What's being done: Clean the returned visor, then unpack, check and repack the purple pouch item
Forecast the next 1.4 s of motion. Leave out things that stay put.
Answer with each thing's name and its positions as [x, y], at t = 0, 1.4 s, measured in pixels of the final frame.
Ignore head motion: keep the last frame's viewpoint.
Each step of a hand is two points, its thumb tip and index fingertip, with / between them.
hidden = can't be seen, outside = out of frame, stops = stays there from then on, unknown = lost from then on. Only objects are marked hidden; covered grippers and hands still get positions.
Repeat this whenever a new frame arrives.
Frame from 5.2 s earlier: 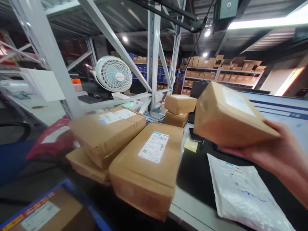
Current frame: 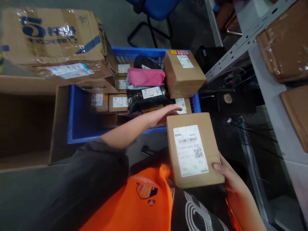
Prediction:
flat cardboard box with white label: [193, 150] [136, 84]
left hand: [179, 107]/[183, 112] [140, 96]/[135, 96]
right hand: [213, 162]/[205, 145] [192, 140]/[189, 136]

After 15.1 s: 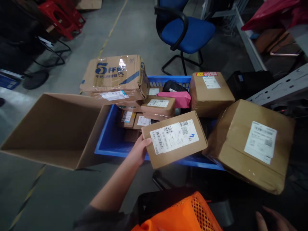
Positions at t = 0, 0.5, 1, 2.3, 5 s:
small cardboard box with blue-logo label: [174, 139] [172, 153] [161, 146] [160, 142] hidden
left hand: [153, 140]/[155, 133] [155, 148]/[158, 148] [148, 137]/[152, 139] [166, 142]/[153, 135] unknown

